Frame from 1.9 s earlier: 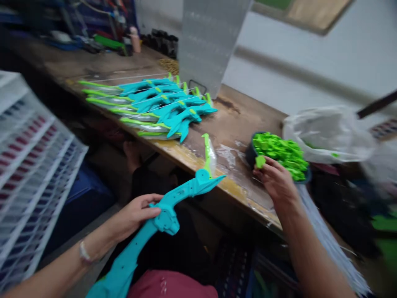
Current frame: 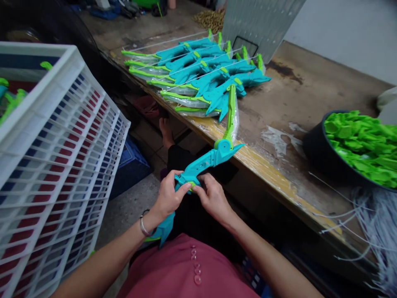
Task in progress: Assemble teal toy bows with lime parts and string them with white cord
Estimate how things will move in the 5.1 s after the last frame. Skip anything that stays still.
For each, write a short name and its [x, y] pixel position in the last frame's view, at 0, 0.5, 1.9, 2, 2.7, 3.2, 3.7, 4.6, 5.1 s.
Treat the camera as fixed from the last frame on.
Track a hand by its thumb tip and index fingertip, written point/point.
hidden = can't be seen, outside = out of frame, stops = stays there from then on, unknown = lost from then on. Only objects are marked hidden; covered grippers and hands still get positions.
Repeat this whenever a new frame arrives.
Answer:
teal toy bow with lime tips: [187, 180] [188, 187] hidden hidden [179, 189] [188, 212] [185, 217] [193, 208] [189, 223]
small lime plastic cap: hidden hidden hidden hidden hidden [192, 230] [186, 220] [193, 215] [190, 216]
left hand: [190, 183]/[184, 176] [191, 194]/[184, 178] unknown
right hand: [194, 185]/[195, 184] [193, 196]/[194, 188] [331, 157]/[319, 158] [357, 157]/[361, 157] unknown

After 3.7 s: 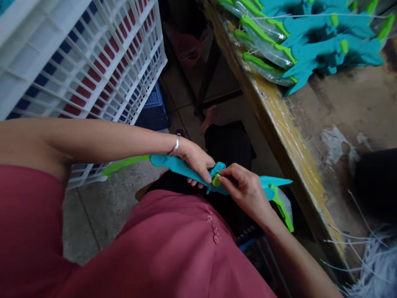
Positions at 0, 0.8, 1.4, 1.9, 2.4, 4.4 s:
teal toy bow with lime tips: [215, 176] [220, 172] [222, 183] [216, 163] [235, 164] hidden
small lime plastic cap: hidden hidden hidden [215, 167] [236, 161] hidden
small lime plastic cap: [216, 180] [218, 178] [225, 177] hidden hidden hidden
white cord: hidden hidden hidden hidden [277, 181] [319, 189]
left hand: [211, 189]/[202, 187] [219, 185]/[209, 179] [201, 177]/[218, 174] [207, 168]/[206, 163] [229, 176]/[236, 171] unknown
right hand: [219, 176]/[218, 178] [218, 175]/[221, 168] [264, 210]/[264, 190] [365, 208]/[351, 209] [231, 207]/[215, 206] outside/[381, 149]

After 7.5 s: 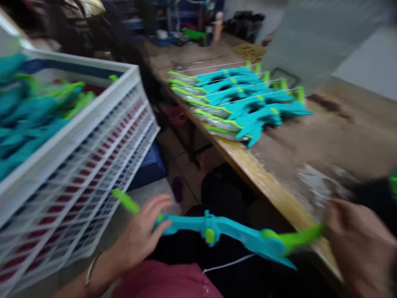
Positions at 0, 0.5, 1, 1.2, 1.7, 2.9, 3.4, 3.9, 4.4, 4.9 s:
teal toy bow with lime tips: [210, 227] [208, 228] [147, 269] outside outside [127, 274] [141, 269] [155, 269] [154, 265] [155, 262]
white cord: hidden hidden [188, 195] [96, 227] [60, 269] [96, 266] [151, 230] [164, 236] [162, 236] [162, 226]
left hand: [163, 221]/[169, 207] [117, 180]/[124, 181] [82, 188]/[126, 200] [35, 230]/[106, 232] [14, 260]/[98, 253] [124, 205]/[148, 186] [147, 198]/[151, 202] [152, 196]/[158, 197] [152, 192]/[155, 203] [159, 195]/[160, 199]

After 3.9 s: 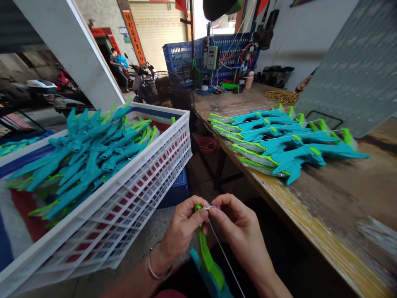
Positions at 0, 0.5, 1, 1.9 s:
teal toy bow with lime tips: [212, 275] [210, 272] [210, 270] [219, 279]
white cord: [220, 246] [218, 245] [217, 237] [224, 250]
right hand: [210, 207]/[214, 211] [214, 212]/[212, 220] [217, 212]/[216, 217] [228, 214]/[222, 218]

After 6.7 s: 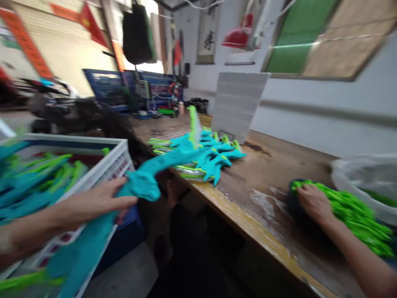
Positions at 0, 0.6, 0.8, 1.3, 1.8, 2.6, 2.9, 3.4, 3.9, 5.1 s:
teal toy bow with lime tips: hidden [187, 239] [192, 247] [188, 247] [190, 238] [190, 244] [189, 254] [190, 247] hidden [180, 236]
small lime plastic cap: hidden [234, 224] [201, 242] [201, 244] [200, 246] [197, 251] [196, 261] [194, 256] hidden hidden
right hand: [288, 182]/[293, 197] [239, 223]/[239, 223] [205, 246]/[203, 248] [200, 252]/[193, 245] [201, 248]/[205, 241] [196, 255]/[203, 245] [190, 266]/[200, 261] [195, 262]/[198, 246] [301, 194]/[304, 197] [193, 245]/[193, 239]

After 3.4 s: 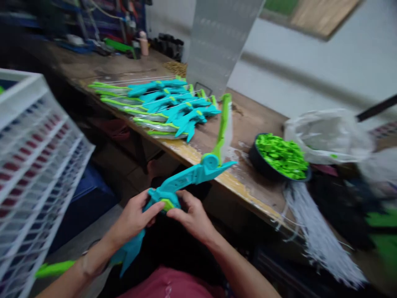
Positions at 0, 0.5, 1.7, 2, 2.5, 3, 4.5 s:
teal toy bow with lime tips: [163, 198] hidden [150, 190] [154, 189] [156, 197] [161, 222] [175, 210]
small lime plastic cap: [167, 204] hidden hidden hidden hidden hidden [173, 212]
small lime plastic cap: hidden hidden [161, 192] [160, 194] [163, 200] hidden hidden
right hand: [168, 209]/[171, 196] [267, 145]/[268, 147] [165, 196]/[163, 190] [163, 197]/[162, 192] [160, 204]/[161, 196] [157, 224]/[164, 219] [266, 209]/[263, 218]

